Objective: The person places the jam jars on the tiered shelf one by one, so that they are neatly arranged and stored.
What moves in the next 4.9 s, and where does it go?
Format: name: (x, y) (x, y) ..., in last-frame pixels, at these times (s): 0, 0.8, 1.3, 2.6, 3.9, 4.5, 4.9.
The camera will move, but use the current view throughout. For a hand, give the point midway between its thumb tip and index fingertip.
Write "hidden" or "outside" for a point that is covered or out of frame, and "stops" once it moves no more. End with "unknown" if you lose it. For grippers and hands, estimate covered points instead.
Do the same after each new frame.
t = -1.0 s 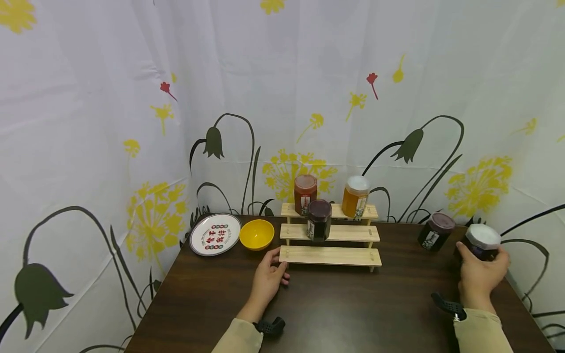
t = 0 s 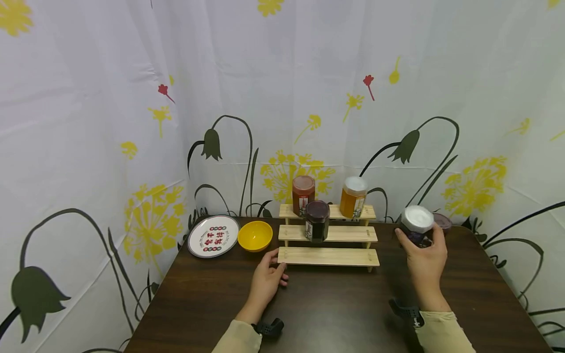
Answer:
dark jam jar with white lid: (416, 227) (368, 226) (366, 224) (360, 223) stops
right hand: (395, 223) (352, 225) (356, 228) (352, 230) (426, 229) (422, 233) (421, 231)

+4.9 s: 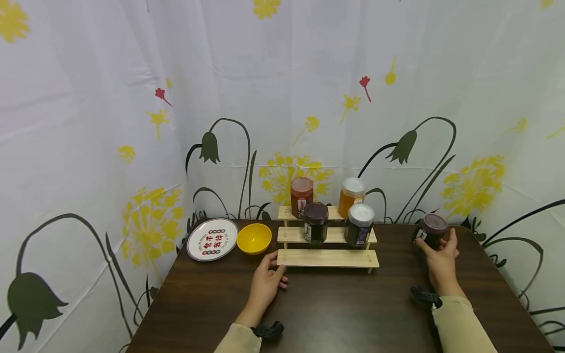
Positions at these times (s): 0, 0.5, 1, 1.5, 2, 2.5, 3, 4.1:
dark jam jar with purple lid: (430, 231) (429, 233) (428, 233) (432, 237) (425, 237) (412, 237) (374, 247) (339, 249)
right hand: (420, 231) (414, 233) (410, 235) (410, 235) (404, 236) (391, 237) (355, 245) (329, 254)

